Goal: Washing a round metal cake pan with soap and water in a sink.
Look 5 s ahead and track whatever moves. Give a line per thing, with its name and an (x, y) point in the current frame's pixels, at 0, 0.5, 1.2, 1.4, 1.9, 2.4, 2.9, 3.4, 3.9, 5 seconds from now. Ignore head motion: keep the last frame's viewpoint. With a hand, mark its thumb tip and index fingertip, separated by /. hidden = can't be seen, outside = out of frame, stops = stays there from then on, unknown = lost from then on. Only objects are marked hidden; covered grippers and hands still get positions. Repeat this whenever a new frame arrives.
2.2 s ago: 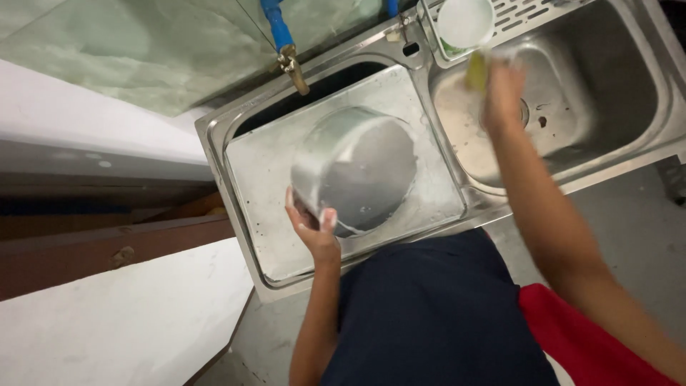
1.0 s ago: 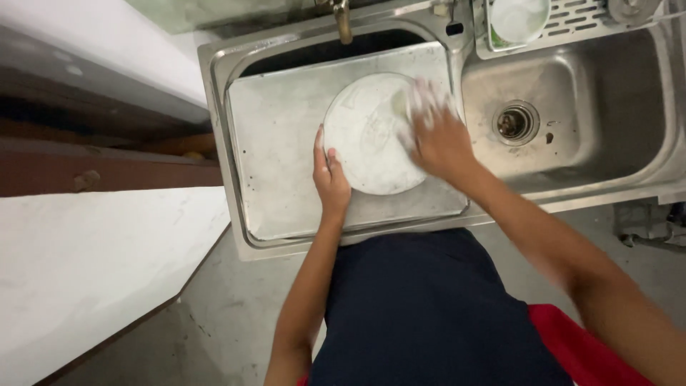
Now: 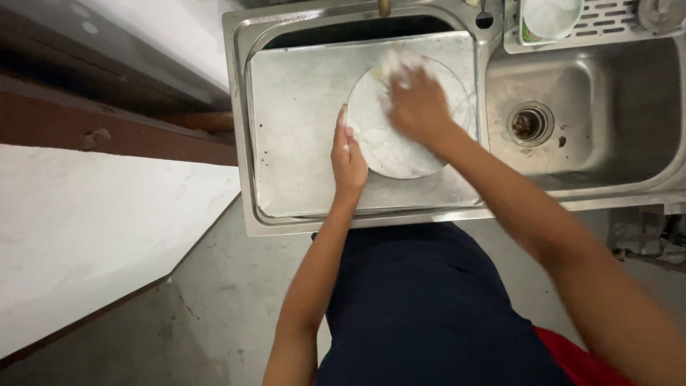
round metal cake pan: (407, 118) (409, 114) (413, 112) (412, 111) (415, 107) (410, 111) stops
yellow-green sponge: (391, 71) (366, 110) (367, 151) (415, 139) (460, 92) (447, 79) (437, 61) (422, 86) (386, 125) (378, 147)
left hand: (350, 128)/(344, 104) (341, 96)/(346, 75) (373, 83)/(386, 52) (383, 76)/(389, 52) (380, 62)/(388, 51) (372, 66)/(385, 57) (366, 68)/(382, 58) (366, 68)/(378, 61) (367, 69)/(375, 61) (367, 73)/(372, 64)
right hand: (385, 104)/(392, 81) (365, 141)/(364, 121) (364, 181)/(358, 157) (413, 170)/(419, 154) (434, 127)/(450, 112) (427, 113)/(444, 98) (415, 95)/(434, 74) (401, 131)/(414, 115) (385, 155)/(382, 141) (395, 166)/(380, 160)

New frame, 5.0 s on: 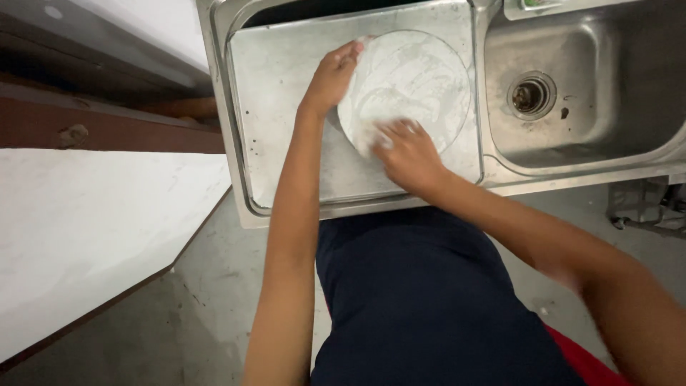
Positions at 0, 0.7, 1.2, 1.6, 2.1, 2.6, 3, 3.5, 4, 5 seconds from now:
round metal cake pan: (404, 96) (402, 96) (402, 97) (402, 96) (404, 95) (398, 109) (406, 107) (396, 109) (396, 109) (389, 64)
yellow-green sponge: (372, 137) (407, 74) (439, 126) (392, 55) (472, 37) (482, 75) outside outside stops
left hand: (357, 53)/(361, 42) (355, 47)/(364, 40) (359, 46)/(367, 39) (355, 44)/(363, 42) (356, 44)/(362, 40) (357, 52)/(363, 45) (364, 44)/(355, 55) (324, 46)/(326, 62) outside outside
right hand: (390, 155)/(374, 149) (394, 96)/(391, 92) (435, 146)/(428, 139) (391, 93)/(381, 76) (447, 71)/(440, 50) (449, 89)/(449, 64) outside (473, 103)/(472, 100) (431, 148)/(461, 92) (397, 120)/(405, 88)

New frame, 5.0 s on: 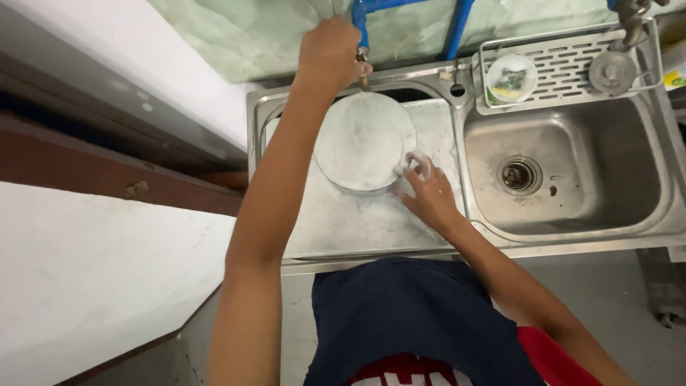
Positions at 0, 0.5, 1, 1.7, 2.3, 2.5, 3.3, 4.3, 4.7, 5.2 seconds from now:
round metal cake pan: (364, 143) (369, 154) (369, 154) (369, 154) (369, 154) (369, 154) (368, 142) (337, 156) (321, 149) (360, 152)
brass faucet handle: (359, 56) (356, 56) (360, 78) stops
left hand: (370, 69)/(350, 51) (355, 40)/(344, 47) (361, 96)/(375, 102) (371, 93)/(380, 104) (358, 103)/(372, 105) (351, 106)/(352, 97) (330, 152)/(325, 144) (310, 174)/(290, 164) (303, 176)/(278, 172) (323, 164)/(307, 157)
right hand: (394, 194)/(400, 170) (414, 168)/(419, 160) (373, 109)/(366, 108) (380, 107)/(376, 92) (363, 105)/(360, 109) (351, 109)/(350, 107) (418, 145)/(427, 127) (381, 142)/(385, 125) (357, 122)/(358, 103) (398, 143)/(408, 116)

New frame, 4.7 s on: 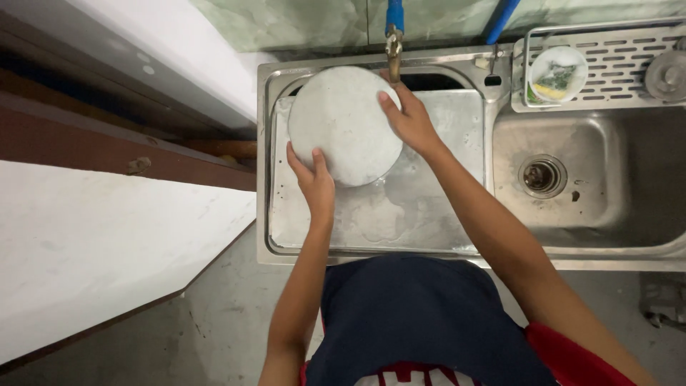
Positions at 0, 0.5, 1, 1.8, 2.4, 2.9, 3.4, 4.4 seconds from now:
round metal cake pan: (345, 127) (386, 132) (436, 134) (444, 126) (424, 151) (404, 137) (406, 143) (406, 143)
left hand: (317, 149)/(290, 142) (339, 138)/(323, 128) (380, 111)/(376, 104) (395, 122)/(391, 94) (370, 145)/(346, 118) (359, 141)/(341, 117) (373, 103)/(388, 107) (368, 83)/(382, 84)
right hand: (381, 95)/(383, 72) (424, 122)/(437, 92) (477, 145)/(501, 110) (523, 141)/(497, 133) (489, 161)/(495, 130) (453, 139)/(462, 120) (383, 82)/(383, 94) (405, 126)/(406, 101)

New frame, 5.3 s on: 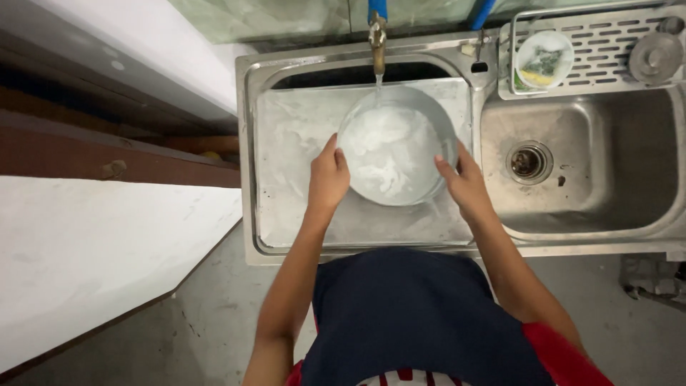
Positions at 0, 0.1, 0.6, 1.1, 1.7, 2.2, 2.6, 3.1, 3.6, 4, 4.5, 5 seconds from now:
round metal cake pan: (397, 145) (404, 138) (396, 144) (394, 136) (402, 130) (418, 115) (402, 134) (384, 149) (413, 162) (439, 173) (471, 179) (452, 171)
left hand: (339, 147)/(339, 129) (343, 146)/(341, 130) (341, 147)/(329, 134) (337, 150)/(332, 134) (352, 154)/(352, 149) (357, 145)/(353, 121) (360, 165)/(342, 141) (339, 174)/(320, 148) (360, 182)/(340, 158) (382, 189)/(367, 166) (419, 209)/(409, 193) (402, 215)/(417, 218)
right hand: (434, 156)/(445, 136) (442, 146)/(453, 123) (453, 139)/(448, 128) (449, 124)/(451, 107) (453, 118)/(465, 94) (472, 115)/(475, 93) (454, 128)/(445, 106) (439, 130)/(427, 124) (485, 135)/(469, 130) (504, 144)/(496, 131) (536, 143)/(528, 140) (493, 124)/(497, 116)

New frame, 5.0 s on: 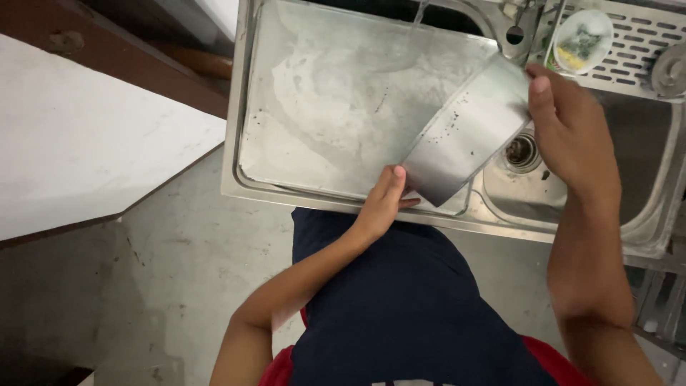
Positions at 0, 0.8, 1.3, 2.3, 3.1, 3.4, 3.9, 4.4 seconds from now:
round metal cake pan: (466, 129) (479, 97) (443, 63) (433, 42) (404, 96) (446, 58) (427, 51) (418, 59)
left hand: (399, 169)/(411, 174) (422, 123)/(392, 79) (377, 91)/(374, 29) (357, 65)/(352, 50) (281, 93)/(303, 82) (282, 100)/(302, 90) (293, 102)/(300, 89) (296, 99)/(303, 87)
right hand: (538, 79)/(534, 73) (574, 112)/(556, 92) (475, 117)/(491, 82) (484, 80)/(499, 56) (468, 84)/(454, 75) (502, 63)/(492, 54) (486, 49)/(477, 33) (476, 53)/(465, 39)

